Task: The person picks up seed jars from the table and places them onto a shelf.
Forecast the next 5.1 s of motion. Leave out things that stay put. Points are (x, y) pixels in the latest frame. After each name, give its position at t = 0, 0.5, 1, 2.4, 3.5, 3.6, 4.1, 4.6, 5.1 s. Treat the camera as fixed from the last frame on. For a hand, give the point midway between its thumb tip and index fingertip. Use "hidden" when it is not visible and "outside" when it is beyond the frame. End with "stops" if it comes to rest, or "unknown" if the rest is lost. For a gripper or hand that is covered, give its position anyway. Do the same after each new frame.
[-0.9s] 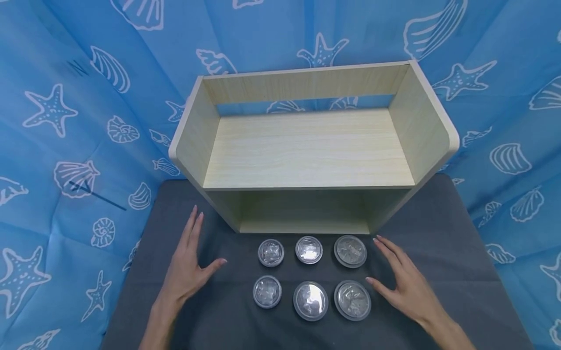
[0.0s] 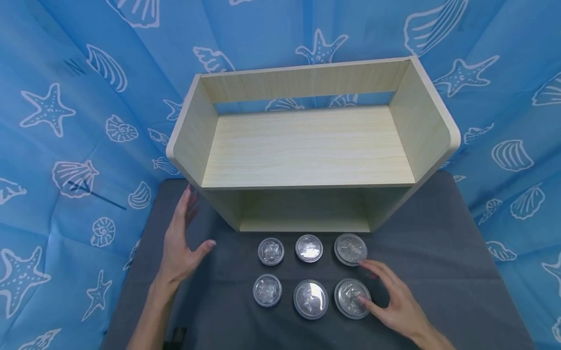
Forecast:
large clear jar with foil lid: (352, 298) (352, 298) (352, 297) (355, 283) (359, 264) (359, 262) (357, 249) (362, 236) (368, 221)
left hand: (206, 216) (199, 204) (191, 191) (177, 159) (181, 141) (181, 141) (180, 135) stops
right hand: (365, 282) (357, 290) (353, 294) (357, 284) (360, 262) (359, 261) (357, 250) (362, 236) (369, 223)

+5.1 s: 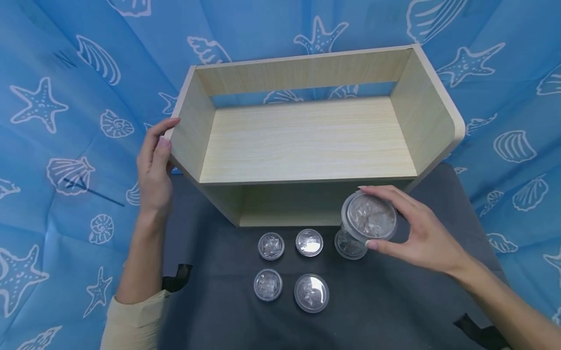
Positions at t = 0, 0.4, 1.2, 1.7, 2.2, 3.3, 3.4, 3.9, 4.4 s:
large clear jar with foil lid: (369, 217) (376, 203) (379, 173) (377, 156) (372, 143) (369, 137) stops
right hand: (370, 218) (377, 205) (381, 171) (382, 152) (380, 139) (381, 130) (381, 129) (390, 128) (406, 144)

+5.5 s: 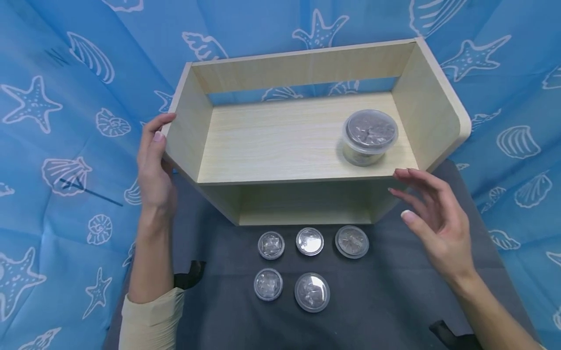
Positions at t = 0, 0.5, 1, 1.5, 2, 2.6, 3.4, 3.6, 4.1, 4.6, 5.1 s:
right hand: (411, 192) (400, 208) (386, 222) (378, 227) (370, 231) (361, 238) (357, 240) (357, 241) (357, 241) (359, 240) (361, 236)

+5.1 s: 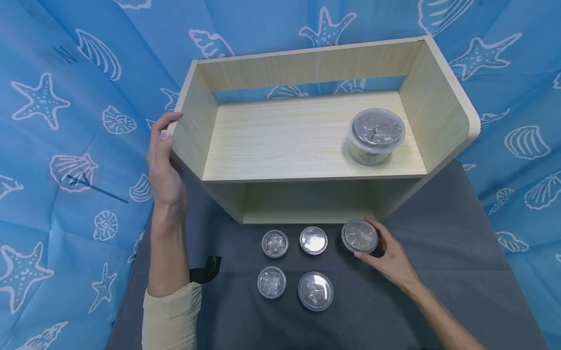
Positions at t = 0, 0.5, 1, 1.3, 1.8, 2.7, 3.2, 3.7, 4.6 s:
medium clear jar with foil lid: (359, 236) (358, 234) (355, 230) (352, 228) (348, 220) (328, 215) (310, 210) (290, 202) (265, 170)
right hand: (365, 236) (365, 233) (363, 229) (359, 227) (357, 220) (337, 214) (320, 210) (300, 201) (275, 168)

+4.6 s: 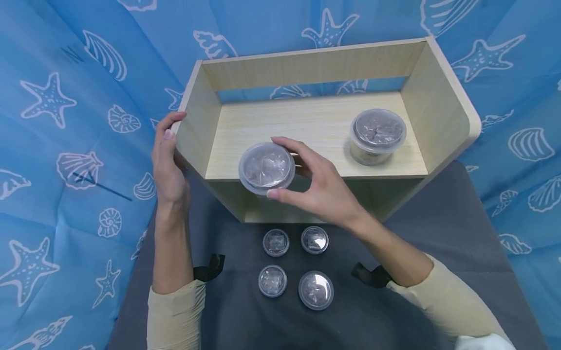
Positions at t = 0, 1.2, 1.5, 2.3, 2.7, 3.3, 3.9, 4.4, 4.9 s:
medium clear jar with foil lid: (266, 169) (236, 139) (233, 137) stops
right hand: (277, 167) (243, 135) (241, 131) (239, 128) (246, 127) (269, 133) (288, 147) (310, 162) (321, 195)

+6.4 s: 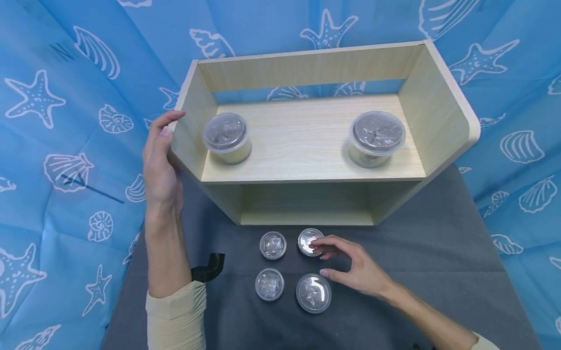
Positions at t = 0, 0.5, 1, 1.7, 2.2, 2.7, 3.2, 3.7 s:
clear jar with shiny foil lid: (314, 293) (314, 293) (314, 293) (313, 294) (313, 294) (311, 287) (315, 273) (316, 250)
right hand: (322, 258) (319, 278) (317, 289) (318, 293) (317, 293) (316, 284) (320, 271) (323, 246)

